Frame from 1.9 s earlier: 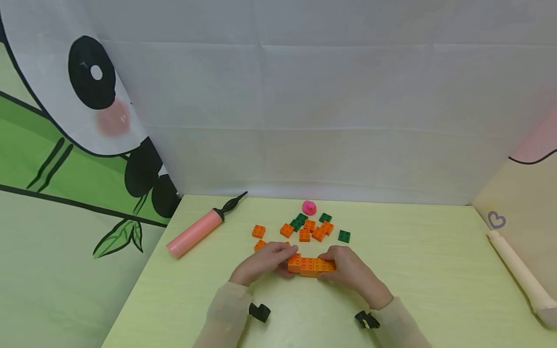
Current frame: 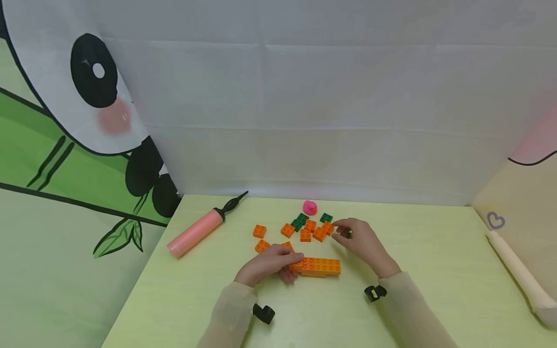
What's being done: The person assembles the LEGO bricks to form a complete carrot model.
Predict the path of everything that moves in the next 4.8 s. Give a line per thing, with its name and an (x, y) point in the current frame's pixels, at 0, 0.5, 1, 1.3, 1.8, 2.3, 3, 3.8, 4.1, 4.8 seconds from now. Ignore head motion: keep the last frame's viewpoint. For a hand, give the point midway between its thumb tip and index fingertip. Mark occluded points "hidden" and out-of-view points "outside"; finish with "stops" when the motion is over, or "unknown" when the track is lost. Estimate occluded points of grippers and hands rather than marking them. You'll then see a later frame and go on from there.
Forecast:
small orange LEGO brick: (328, 228) (328, 228) (330, 223) (335, 227) (339, 235) (342, 249) (341, 253) (339, 254) stops
right hand: (324, 231) (320, 227) (321, 225) (325, 226) (330, 236) (332, 251) (330, 257) (326, 254) (327, 245) (324, 252)

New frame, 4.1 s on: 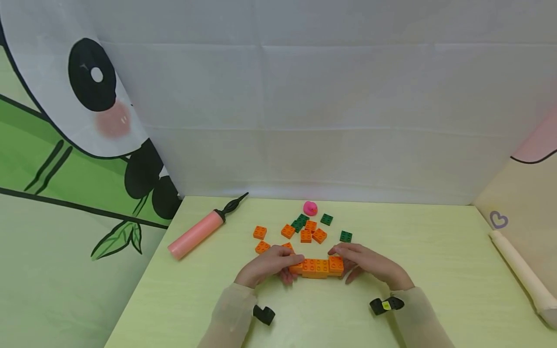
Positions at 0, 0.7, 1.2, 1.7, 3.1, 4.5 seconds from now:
right hand: (324, 253) (321, 260) (321, 259) (322, 260) (314, 240) (312, 239)

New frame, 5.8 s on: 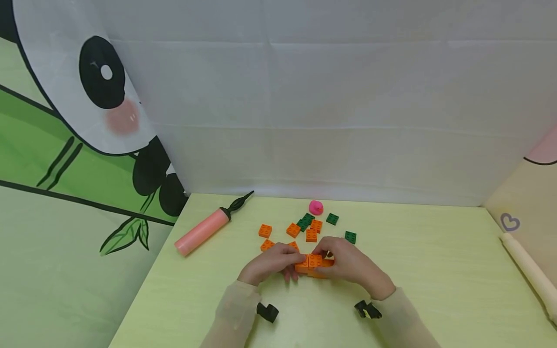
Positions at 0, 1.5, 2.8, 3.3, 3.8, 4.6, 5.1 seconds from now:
small orange LEGO brick: (316, 225) (316, 225) (316, 225) (316, 226) (317, 226) (328, 228) (331, 240)
right hand: (305, 264) (303, 267) (313, 226) (309, 226) (308, 227) (317, 230) (321, 243)

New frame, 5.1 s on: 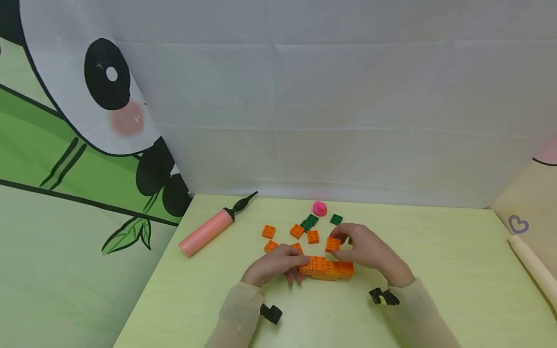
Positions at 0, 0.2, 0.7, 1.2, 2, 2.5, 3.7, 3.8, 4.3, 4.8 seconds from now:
small orange LEGO brick: (332, 245) (333, 252) (332, 262) (333, 263) (333, 263) (333, 264) (332, 264) (333, 263) hidden hidden
right hand: (323, 247) (323, 255) (325, 264) (324, 267) (322, 268) (322, 269) (318, 269) (316, 268) (313, 240) (305, 235)

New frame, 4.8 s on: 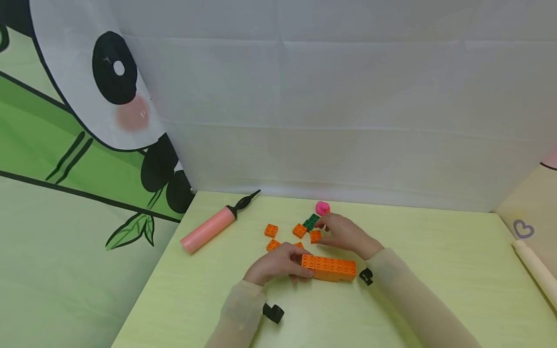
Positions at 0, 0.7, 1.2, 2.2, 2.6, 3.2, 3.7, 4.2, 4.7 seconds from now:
orange LEGO brick assembly: (329, 268) (328, 268) (328, 268) (322, 276) (321, 276) (320, 276) (318, 276) (318, 276) (323, 272)
small orange LEGO brick: (316, 237) (316, 236) (319, 236) (312, 264) stops
right hand: (308, 235) (306, 237) (309, 237) (303, 266) stops

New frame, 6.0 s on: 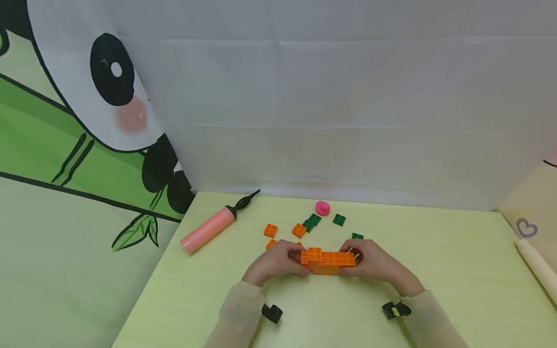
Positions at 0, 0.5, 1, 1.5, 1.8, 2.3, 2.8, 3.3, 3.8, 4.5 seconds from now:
small orange LEGO brick: (298, 246) (298, 246) (297, 248) (303, 237) (313, 233) (332, 252) (331, 254) stops
left hand: (301, 264) (286, 242) (293, 247) (296, 237) (307, 233) (326, 252) (323, 254) (323, 255) (323, 255) (277, 235)

